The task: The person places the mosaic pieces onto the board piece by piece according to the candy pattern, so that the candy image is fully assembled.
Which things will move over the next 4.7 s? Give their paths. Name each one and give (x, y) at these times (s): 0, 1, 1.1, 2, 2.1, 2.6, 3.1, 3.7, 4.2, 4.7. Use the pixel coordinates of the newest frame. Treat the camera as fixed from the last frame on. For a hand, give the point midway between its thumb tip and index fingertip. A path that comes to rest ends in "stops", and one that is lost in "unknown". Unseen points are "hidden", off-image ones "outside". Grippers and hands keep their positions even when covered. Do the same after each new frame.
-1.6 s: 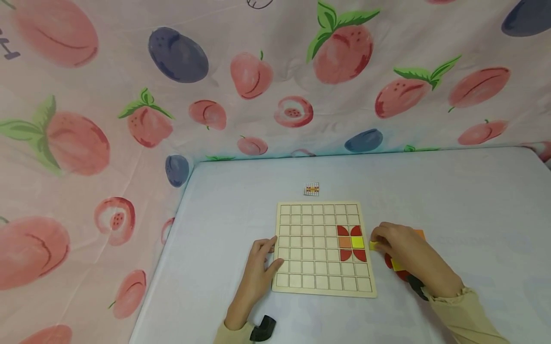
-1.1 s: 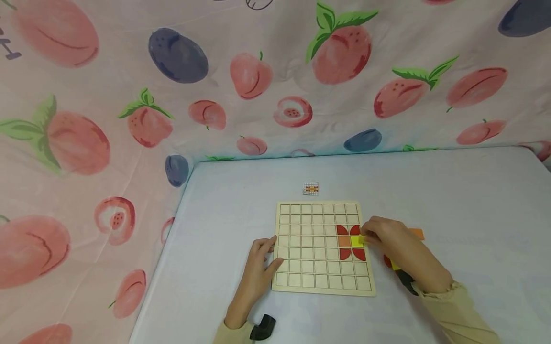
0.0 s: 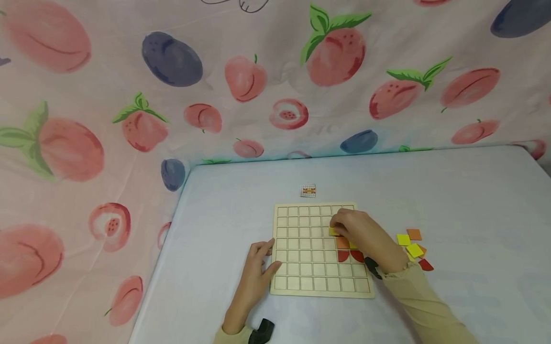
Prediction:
right hand: (334, 230) (329, 230) (329, 230) (351, 234) (355, 233) (373, 242) (391, 253) (394, 267) stops

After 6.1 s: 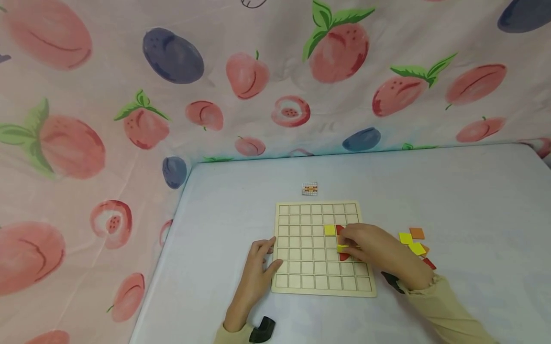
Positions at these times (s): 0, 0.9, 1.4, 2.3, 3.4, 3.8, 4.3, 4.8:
yellow square tile: (342, 248) (333, 252) stops
right hand: (344, 250) (335, 252) (333, 255) (335, 253) (380, 247) (390, 249) (392, 249) (388, 252)

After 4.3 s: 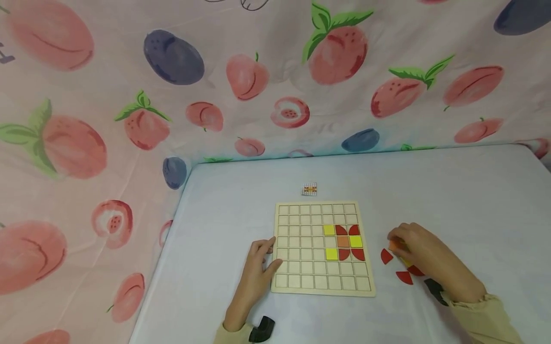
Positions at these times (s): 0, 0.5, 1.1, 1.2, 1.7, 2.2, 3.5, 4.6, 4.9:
orange square tile: (394, 246) (390, 247) (372, 242) (370, 242) (355, 239) (344, 239) (330, 242) stops
right hand: (391, 249) (386, 252) (370, 245) (368, 244) (353, 239) (343, 240) (330, 243) (355, 239) (365, 238)

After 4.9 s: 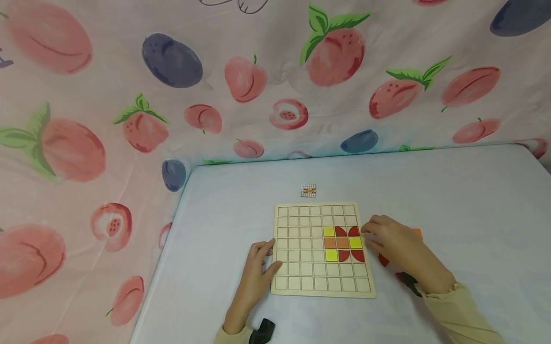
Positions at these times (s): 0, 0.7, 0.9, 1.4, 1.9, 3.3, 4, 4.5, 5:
orange square tile: (417, 233) (417, 233) (417, 233) (417, 233) (413, 232) (381, 234) (348, 235) (333, 237) (323, 240)
right hand: (365, 239) (387, 241) (392, 241) (407, 236) (412, 238) (378, 235) (347, 236) (330, 237) (320, 241)

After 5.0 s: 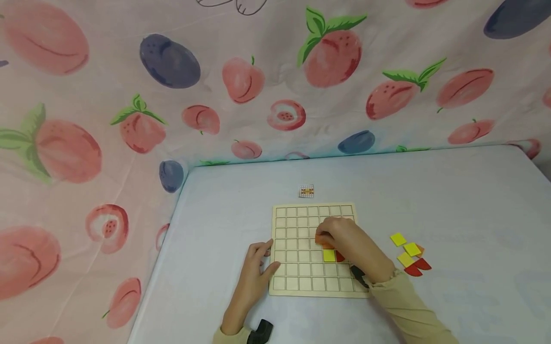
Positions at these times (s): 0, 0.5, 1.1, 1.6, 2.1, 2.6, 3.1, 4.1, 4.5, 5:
right hand: (318, 241) (313, 244) (315, 244) (322, 240) (341, 238) (360, 235) (378, 236) (392, 243) (390, 241) (385, 245)

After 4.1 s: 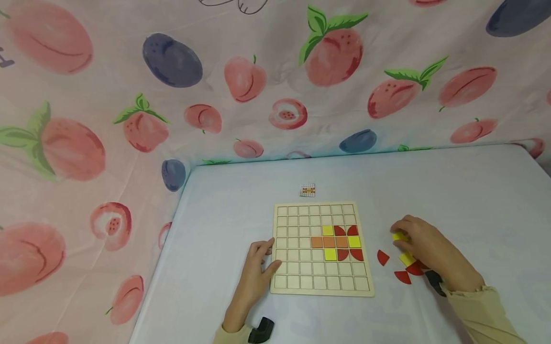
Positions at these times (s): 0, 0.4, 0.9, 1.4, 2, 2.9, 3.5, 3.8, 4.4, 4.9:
yellow square tile: (398, 237) (396, 236) (390, 238) (370, 232) (347, 228) (320, 228) (313, 232) stops
right hand: (393, 242) (391, 240) (386, 244) (369, 237) (346, 232) (320, 228) (313, 230) stops

